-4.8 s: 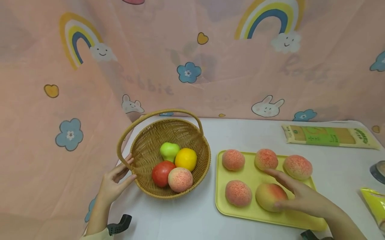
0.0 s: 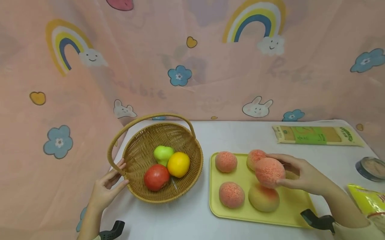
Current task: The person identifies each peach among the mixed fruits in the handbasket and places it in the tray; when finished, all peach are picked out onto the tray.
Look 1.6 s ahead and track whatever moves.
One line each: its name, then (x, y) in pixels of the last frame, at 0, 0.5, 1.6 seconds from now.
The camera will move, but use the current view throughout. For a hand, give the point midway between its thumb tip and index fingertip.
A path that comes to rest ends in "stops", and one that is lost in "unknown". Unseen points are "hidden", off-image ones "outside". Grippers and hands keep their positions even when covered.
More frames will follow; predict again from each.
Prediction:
speckled pink peach: (269, 173) (296, 195) (297, 197)
right hand: (274, 167) (301, 186) (302, 188)

